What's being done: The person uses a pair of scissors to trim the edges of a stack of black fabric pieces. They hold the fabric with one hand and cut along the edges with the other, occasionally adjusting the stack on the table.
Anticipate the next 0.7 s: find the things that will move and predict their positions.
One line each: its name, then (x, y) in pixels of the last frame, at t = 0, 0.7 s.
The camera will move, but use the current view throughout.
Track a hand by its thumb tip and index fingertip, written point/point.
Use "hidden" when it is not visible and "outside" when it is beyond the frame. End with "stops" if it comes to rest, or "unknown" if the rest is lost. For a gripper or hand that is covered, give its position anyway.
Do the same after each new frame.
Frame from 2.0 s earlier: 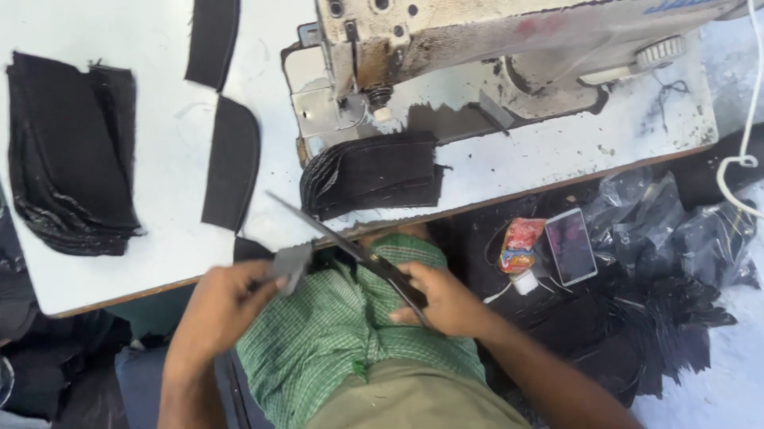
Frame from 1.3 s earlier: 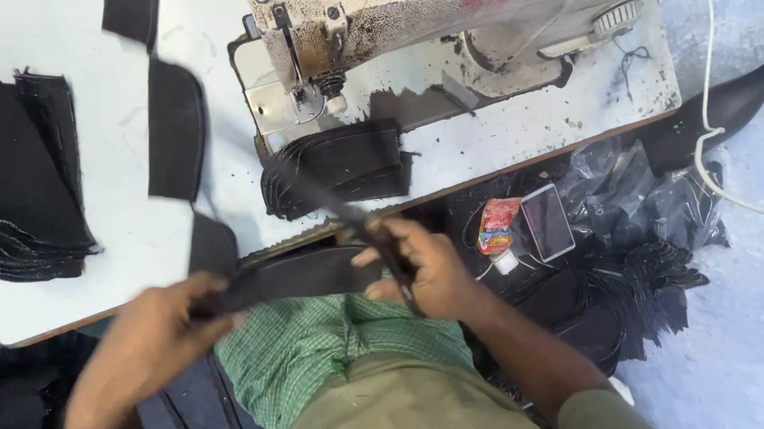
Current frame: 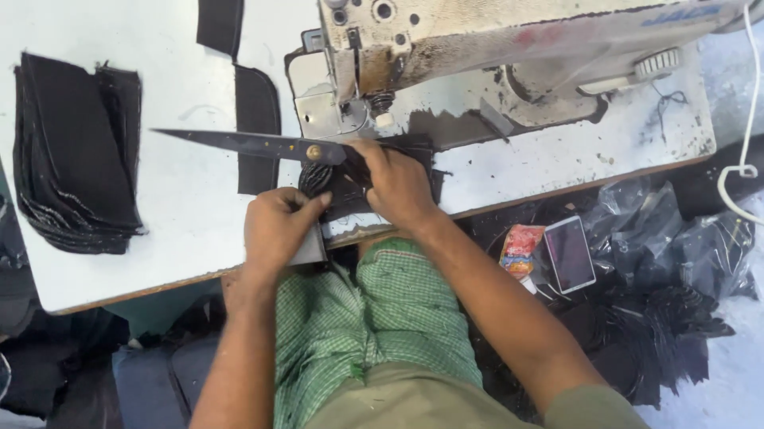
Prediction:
large black scissors: (304, 151) (379, 238)
chain of stitched black fabric pieces: (257, 117) (242, 145)
curved black fabric piece: (352, 182) (375, 180)
curved black fabric piece: (308, 247) (273, 242)
left hand: (319, 199)/(304, 212) (287, 244)/(283, 235)
right hand: (374, 178)/(352, 141) (409, 315)/(403, 262)

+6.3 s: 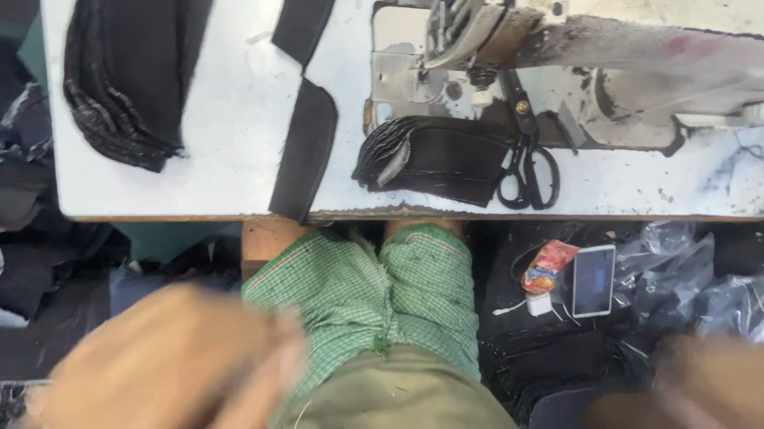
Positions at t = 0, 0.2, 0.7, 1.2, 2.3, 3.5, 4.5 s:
large black scissors: (524, 129) (524, 129) (530, 145) (495, 246) (467, 228) (463, 137) (389, 118)
chain of stitched black fabric pieces: (304, 149) (304, 149) (309, 154) (272, 122) (320, 66) (319, 28) (319, 28)
curved black fabric piece: hidden hidden (318, 239) (293, 277) (376, 278) (431, 166) (399, 167)
left hand: (275, 408)/(263, 377) (313, 277)/(294, 248) (320, 253)/(319, 253) (272, 243)/(270, 226) (356, 275)/(342, 262) (381, 149)/(368, 156) (372, 162)/(358, 141)
right hand: (608, 315)/(626, 272) (522, 224)/(533, 201) (526, 199)/(551, 165) (454, 317)/(478, 283) (422, 302)/(458, 249) (500, 176)/(505, 139) (413, 158)/(436, 124)

